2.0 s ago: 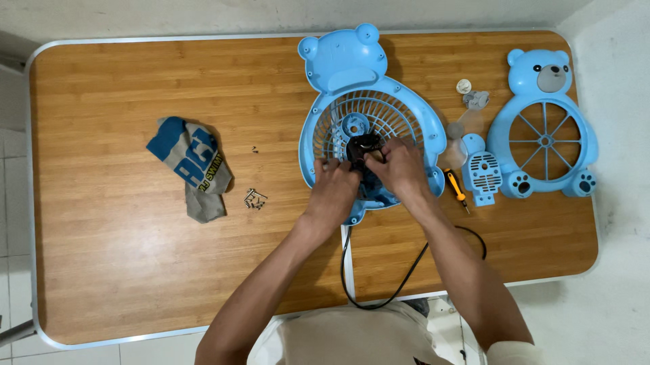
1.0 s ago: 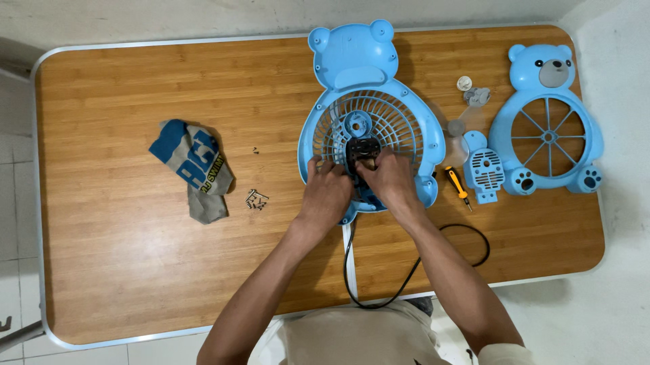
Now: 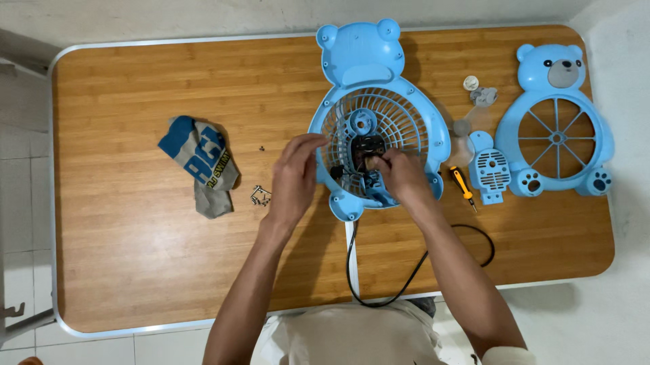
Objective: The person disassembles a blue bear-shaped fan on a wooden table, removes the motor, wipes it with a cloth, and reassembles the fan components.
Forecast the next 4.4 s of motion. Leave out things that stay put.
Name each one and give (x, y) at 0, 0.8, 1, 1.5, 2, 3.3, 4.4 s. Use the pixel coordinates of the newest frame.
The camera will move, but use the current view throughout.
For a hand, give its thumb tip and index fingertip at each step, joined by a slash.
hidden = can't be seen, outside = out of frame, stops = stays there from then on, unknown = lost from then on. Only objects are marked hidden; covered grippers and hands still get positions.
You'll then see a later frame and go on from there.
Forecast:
grey and blue printed cloth: (203, 162) (202, 146) (197, 139) (288, 148) (419, 199) (474, 172) (382, 176)
small black wired switch: (336, 172) (336, 172) (336, 172) (336, 172) (336, 172) (363, 162) hidden
left hand: (313, 156)/(327, 137) (233, 162)/(200, 133) (210, 152)/(192, 130) (265, 148)/(264, 136) (405, 201)/(413, 189) (366, 173)/(365, 156) (376, 183)/(371, 171)
right hand: (375, 158)/(382, 160) (460, 189)/(459, 185) (456, 195)/(457, 188) (476, 186)/(501, 169) (420, 190)/(428, 169) (479, 155)/(485, 150) (375, 178)/(379, 160)

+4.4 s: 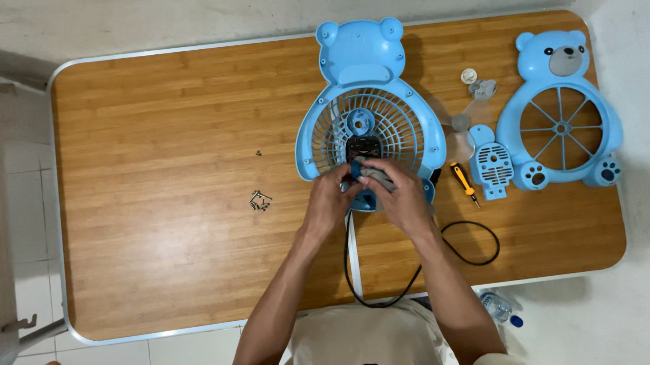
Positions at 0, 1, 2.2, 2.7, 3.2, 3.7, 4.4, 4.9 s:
right hand: (363, 180)/(366, 162) (385, 164)/(370, 166) (369, 172)/(373, 165) (370, 182)/(372, 168) (369, 186)/(369, 170) (369, 187)/(369, 170) (369, 178)/(376, 169) (368, 179)/(374, 170)

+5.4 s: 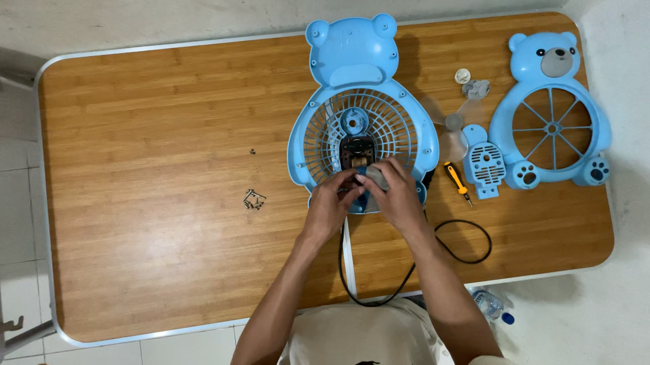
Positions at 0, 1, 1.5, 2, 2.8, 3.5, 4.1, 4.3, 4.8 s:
left hand: (360, 189)/(357, 170) (360, 189)/(359, 176) (355, 182)/(358, 184) (357, 182)/(358, 182) (354, 175)/(358, 173) (360, 188)/(355, 171) (361, 186)/(355, 171) (363, 187)/(356, 171) (354, 176)/(357, 171)
right hand: (360, 180)/(369, 173) (361, 182)/(367, 175) (362, 182)/(361, 169) (381, 161)/(381, 158) (383, 162)/(373, 166) (373, 175)/(373, 159) (376, 172)/(380, 160) (365, 180)/(370, 167) (361, 180)/(362, 162)

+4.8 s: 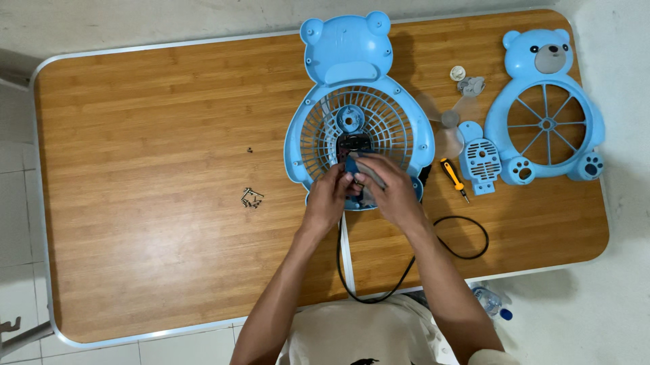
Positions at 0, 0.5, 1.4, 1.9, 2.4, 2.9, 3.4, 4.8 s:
grey and blue printed cloth: (365, 171) (368, 167) (366, 170) (373, 174) (404, 174) (434, 186) (430, 179) (430, 179)
left hand: (351, 173)/(354, 169) (350, 172)/(352, 160) (360, 185)/(354, 171) (353, 177)/(355, 160) (344, 188)/(357, 164) (339, 178)/(330, 158) (352, 184)/(335, 176) (322, 156)/(312, 135)
right hand: (358, 177)/(359, 159) (359, 173)/(367, 156) (353, 178)/(357, 162) (389, 156)/(371, 155) (411, 155)/(416, 148) (433, 172)/(445, 165) (441, 126)/(454, 114) (368, 156)/(376, 133)

